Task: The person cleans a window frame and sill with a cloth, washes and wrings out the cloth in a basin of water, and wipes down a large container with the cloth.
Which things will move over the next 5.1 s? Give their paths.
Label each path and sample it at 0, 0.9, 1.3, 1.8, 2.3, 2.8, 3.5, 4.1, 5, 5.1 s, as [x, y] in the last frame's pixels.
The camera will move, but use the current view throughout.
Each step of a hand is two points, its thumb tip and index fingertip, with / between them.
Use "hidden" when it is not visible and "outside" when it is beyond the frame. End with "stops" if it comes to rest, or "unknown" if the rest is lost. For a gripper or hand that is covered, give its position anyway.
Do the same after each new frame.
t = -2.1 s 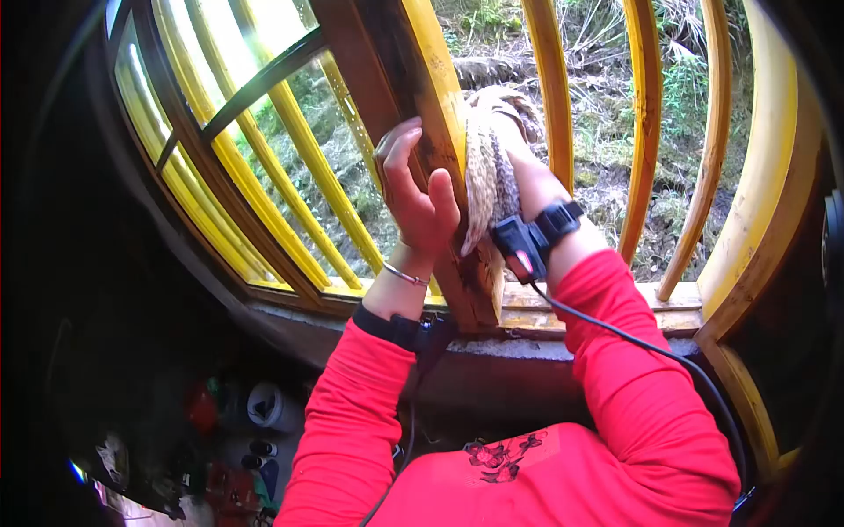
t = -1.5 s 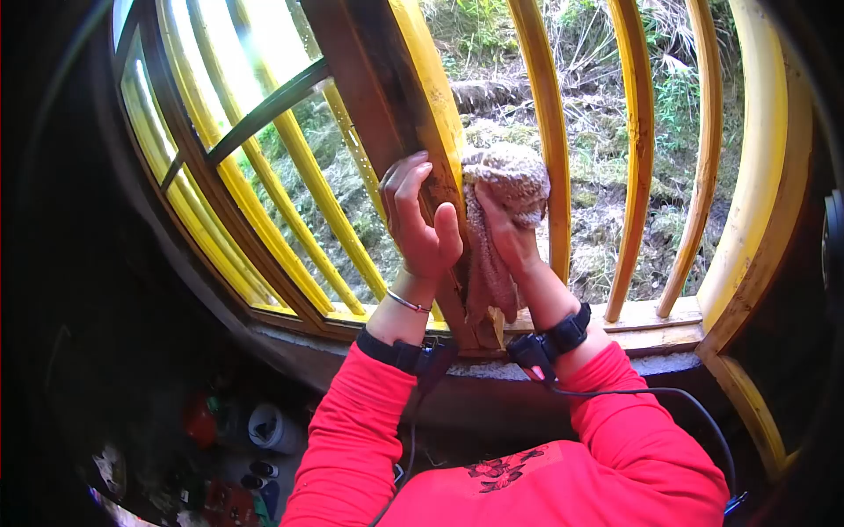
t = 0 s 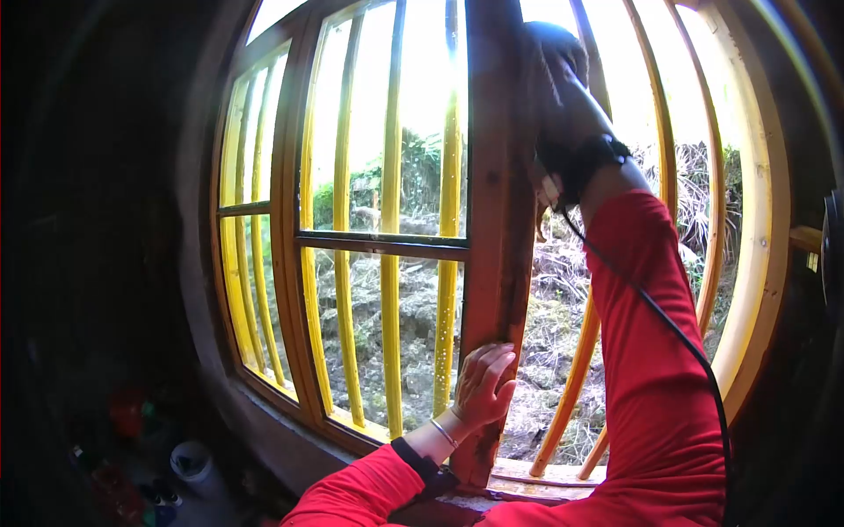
beige terry cloth: [551, 72] [506, 446] [505, 459] [509, 465] [492, 471] [510, 483] [532, 459] [582, 194] [543, 459] [539, 464]
left hand: [517, 378]/[511, 353] [519, 386]/[501, 349] [517, 381]/[503, 350] [510, 381]/[500, 358] [514, 377]/[510, 360] [526, 380]/[520, 359] [526, 381]/[520, 359] [513, 383]/[510, 363] [507, 384]/[510, 375] [506, 384]/[510, 376]
right hand: [488, 6]/[487, 14] [500, 431]/[486, 431] [497, 451]/[487, 450] [514, 450]/[496, 450] [503, 452]/[493, 453] [515, 475]/[506, 466] [532, 455]/[527, 449] [587, 210]/[607, 196] [522, 468]/[536, 456] [522, 468]/[534, 456]

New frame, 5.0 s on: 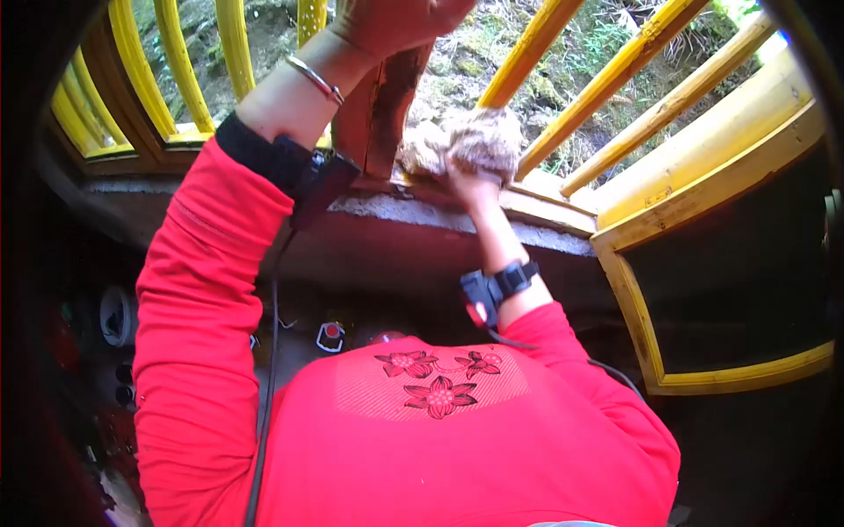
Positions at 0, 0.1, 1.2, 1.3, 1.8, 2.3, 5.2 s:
beige terry cloth: [468, 145] [465, 151] [457, 188] [490, 180] hidden hidden [544, 152]
right hand: [439, 154]/[457, 138] [441, 154]/[456, 138] [445, 185]/[445, 180] [478, 179]/[475, 171] unknown

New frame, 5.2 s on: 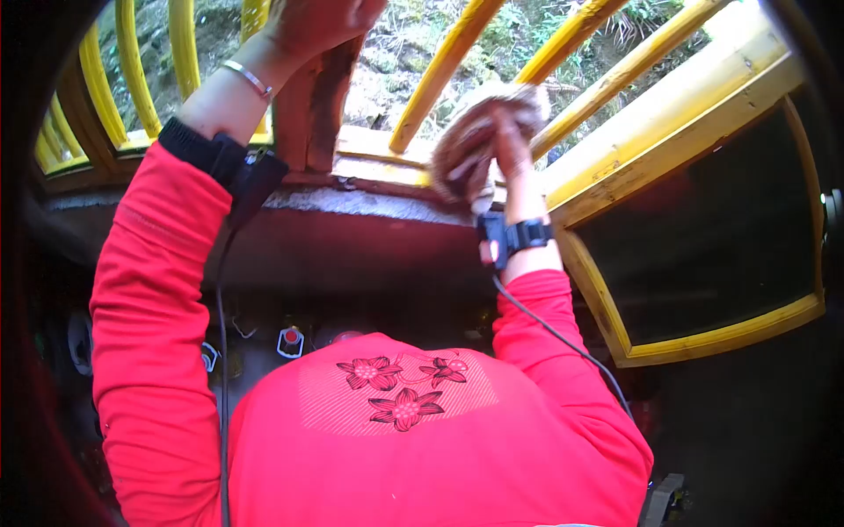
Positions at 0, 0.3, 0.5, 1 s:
beige terry cloth: [485, 134] [486, 162] [601, 122] hidden
left hand: outside [441, 38]/[491, 1] [526, 13]/outside outside
right hand: [490, 110]/[486, 112] [476, 155]/[482, 151] [591, 96]/[616, 94] unknown

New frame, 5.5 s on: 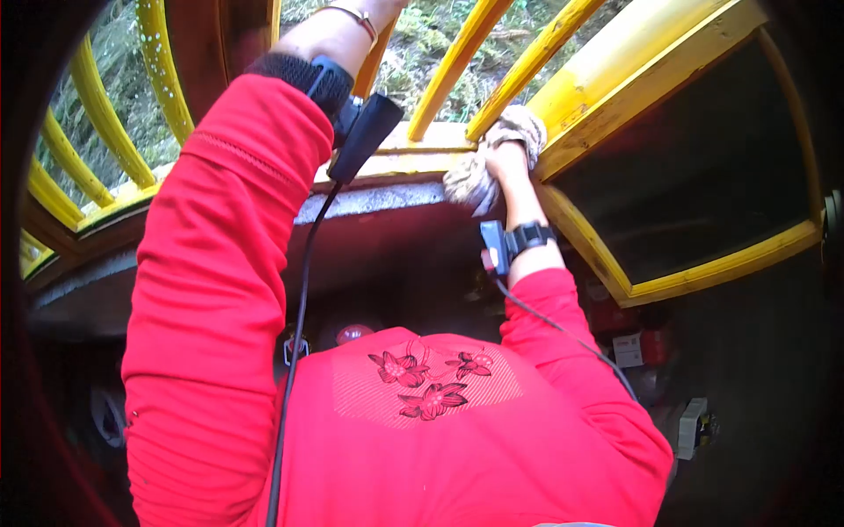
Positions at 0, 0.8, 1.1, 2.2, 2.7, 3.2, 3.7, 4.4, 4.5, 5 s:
beige terry cloth: [498, 155] [501, 142] [490, 167] [525, 237] [626, 278] [609, 233] outside hidden hidden [576, 88]
yellow-framed glass window sash: [692, 165] [692, 165] [692, 165] [721, 169] [719, 178] [753, 123] stops
left hand: outside outside outside outside [491, 51]/[443, 1] [611, 228]/[610, 205] outside unknown
right hand: [492, 160]/[497, 140] [476, 145]/[477, 141] [479, 173]/[481, 152] [576, 243]/[560, 219] [656, 263]/[662, 251] [644, 257]/[666, 202] [699, 152]/[717, 128] [641, 98]/[649, 75] [639, 98]/[648, 76] [658, 91]/[669, 71]

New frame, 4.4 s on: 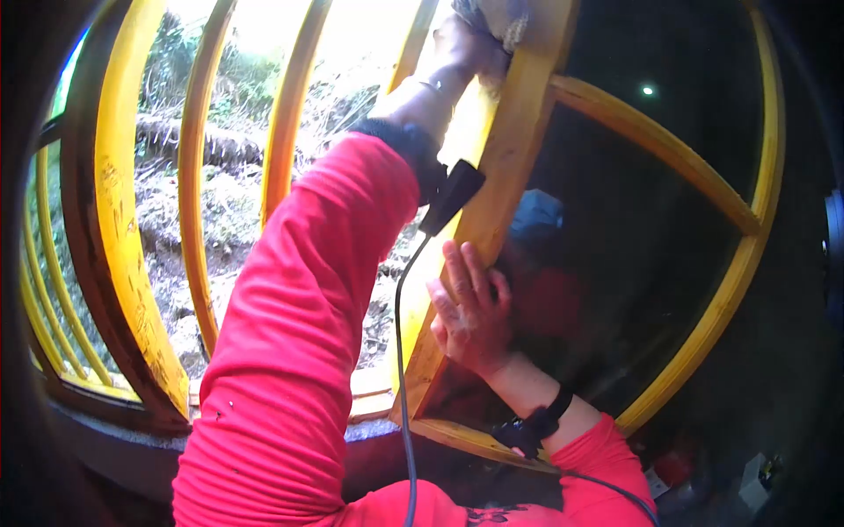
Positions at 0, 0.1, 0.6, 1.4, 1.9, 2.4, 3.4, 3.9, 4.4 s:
beige terry cloth: [496, 24] [479, 56] [399, 321] outside outside [414, 250] [562, 127] [412, 392] hidden
yellow-framed glass window sash: [633, 198] [633, 198] [633, 198] [633, 198] [633, 198] [633, 198] [623, 256] [607, 271] [589, 327]
left hand: [497, 42]/[474, 30] [480, 79]/[464, 65] [414, 335]/[404, 297] outside outside [428, 269]/[431, 247] [533, 115]/[507, 81] [411, 394]/[412, 370] [498, 205]/[469, 175]
right hand: [441, 313]/[435, 283] [440, 313]/[435, 284] [430, 306]/[427, 277] [427, 308]/[426, 283] [420, 317]/[420, 293] [436, 353]/[430, 333] [635, 393]/[642, 377] [602, 427]/[605, 414] [638, 450]/[642, 437]

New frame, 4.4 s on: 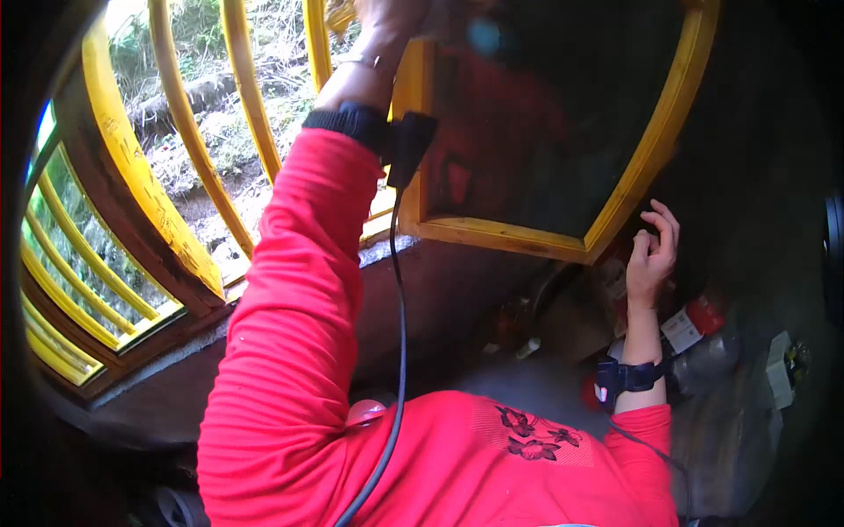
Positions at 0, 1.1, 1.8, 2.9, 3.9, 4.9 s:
beige terry cloth: hidden [605, 164] outside hidden hidden [692, 47]
yellow-framed glass window sash: [554, 92] [554, 92] outside outside outside [554, 25]
left hand: [425, 2]/outside [415, 89]/[385, 51] [434, 90]/[383, 47] [427, 100]/[384, 58] [425, 96]/[382, 54] [423, 91]/[385, 54]
right hand: [646, 233]/[646, 215] [572, 181]/[592, 152] outside unknown

